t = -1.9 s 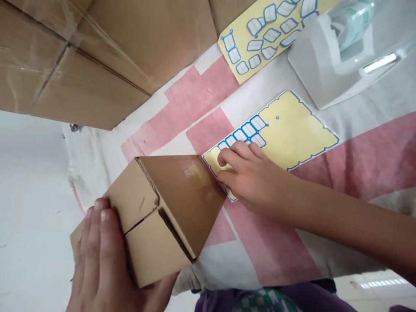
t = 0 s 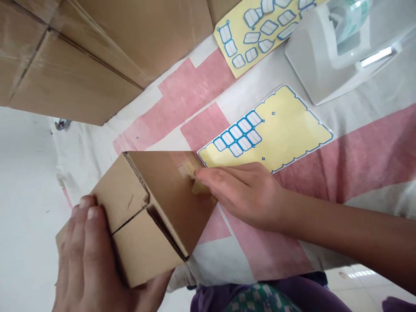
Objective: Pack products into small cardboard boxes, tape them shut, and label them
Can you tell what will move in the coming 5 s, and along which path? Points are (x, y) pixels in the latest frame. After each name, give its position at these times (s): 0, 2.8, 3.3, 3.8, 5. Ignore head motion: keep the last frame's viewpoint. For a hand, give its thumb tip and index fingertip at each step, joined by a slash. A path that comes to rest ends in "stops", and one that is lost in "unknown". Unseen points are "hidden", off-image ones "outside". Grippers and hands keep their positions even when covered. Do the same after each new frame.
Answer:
small cardboard box: hidden outside outside outside (71, 275)
white and brown snack packet: hidden (53, 120) (53, 120) (15, 105) hidden

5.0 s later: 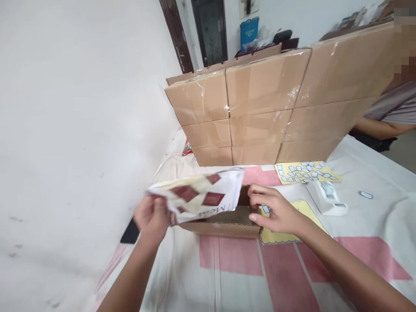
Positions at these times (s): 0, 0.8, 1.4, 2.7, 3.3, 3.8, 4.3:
white and brown snack packet: (198, 196) (229, 212) hidden hidden hidden hidden hidden
left hand: (161, 197)/(170, 192) (179, 238)/(188, 208) (192, 214)/(183, 197) (306, 245)/(311, 228) (342, 220)/(322, 177) (338, 219)/(322, 179) (339, 216)/(325, 184)
right hand: (249, 213)/(260, 214) (264, 220)/(249, 201) (251, 205)/(246, 185) (341, 202)/(345, 206) (335, 201)/(342, 204) (332, 198)/(350, 200) (345, 213)/(356, 216)

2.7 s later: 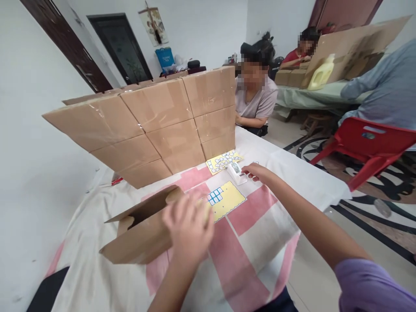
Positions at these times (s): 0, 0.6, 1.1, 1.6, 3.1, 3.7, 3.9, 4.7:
left hand: (211, 209)/(212, 195) (245, 182)/(229, 159) (244, 183)/(230, 160) (244, 181)/(232, 163) stops
right hand: (241, 171)/(244, 172) (239, 171)/(242, 172) (237, 170)/(244, 167) (242, 177)/(246, 176) (247, 186)/(251, 187) (247, 188)/(250, 189) stops

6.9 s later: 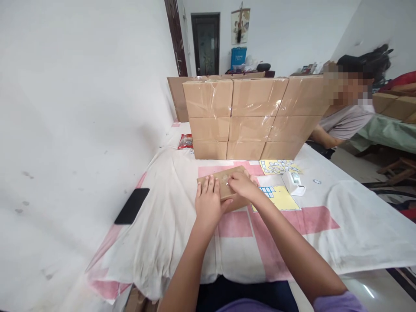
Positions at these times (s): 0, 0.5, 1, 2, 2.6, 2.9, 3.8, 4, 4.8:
small cardboard box: (224, 190) (224, 189) (224, 188) (224, 182) stops
yellow sheet with neat rows of labels: (276, 198) (276, 198) (276, 198) (272, 205) (284, 195) (290, 199) (281, 194) (278, 198) (285, 194)
small blue-edged white label: hidden hidden hidden (278, 179) (278, 179) (278, 179) (280, 186) (274, 183) (268, 199)
left hand: (229, 198)/(217, 180) (231, 198)/(223, 176) (230, 199)/(222, 179) (219, 193)/(228, 179) (273, 195)/(272, 184) (280, 190)/(276, 174) (278, 190)/(278, 189) (271, 183)/(272, 189) (261, 196)/(268, 195)

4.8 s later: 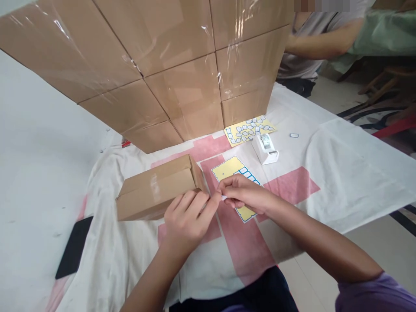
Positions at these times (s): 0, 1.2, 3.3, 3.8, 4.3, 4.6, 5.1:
small cardboard box: (158, 189) (167, 188) hidden (234, 89) hidden hidden hidden
small cardboard box: hidden hidden (103, 127) (103, 127) (88, 124) (49, 160) (179, 209)
red snack packet: (126, 143) (126, 143) (126, 143) (126, 143) (130, 159) (134, 171) (140, 195)
small blue-edged white label: (223, 197) (201, 182) (296, 94) (296, 94) hidden hidden hidden
left hand: (210, 198)/(218, 195) (145, 191)/(146, 176) unknown
right hand: (217, 193)/(224, 198) (195, 183)/(204, 187) unknown

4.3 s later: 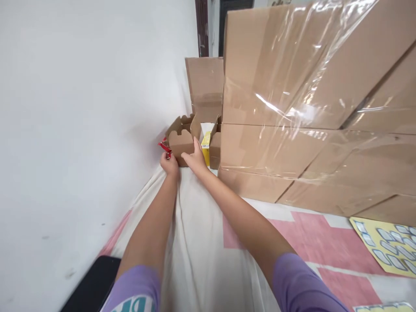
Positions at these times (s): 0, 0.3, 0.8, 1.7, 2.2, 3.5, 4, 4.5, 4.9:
small cardboard box: (183, 139) (162, 198) outside hidden hidden hidden hidden hidden hidden
red snack packet: (181, 183) (191, 205) (219, 270) outside outside hidden hidden hidden hidden
right hand: (183, 155)/(193, 138) (178, 278)/(176, 240) unknown

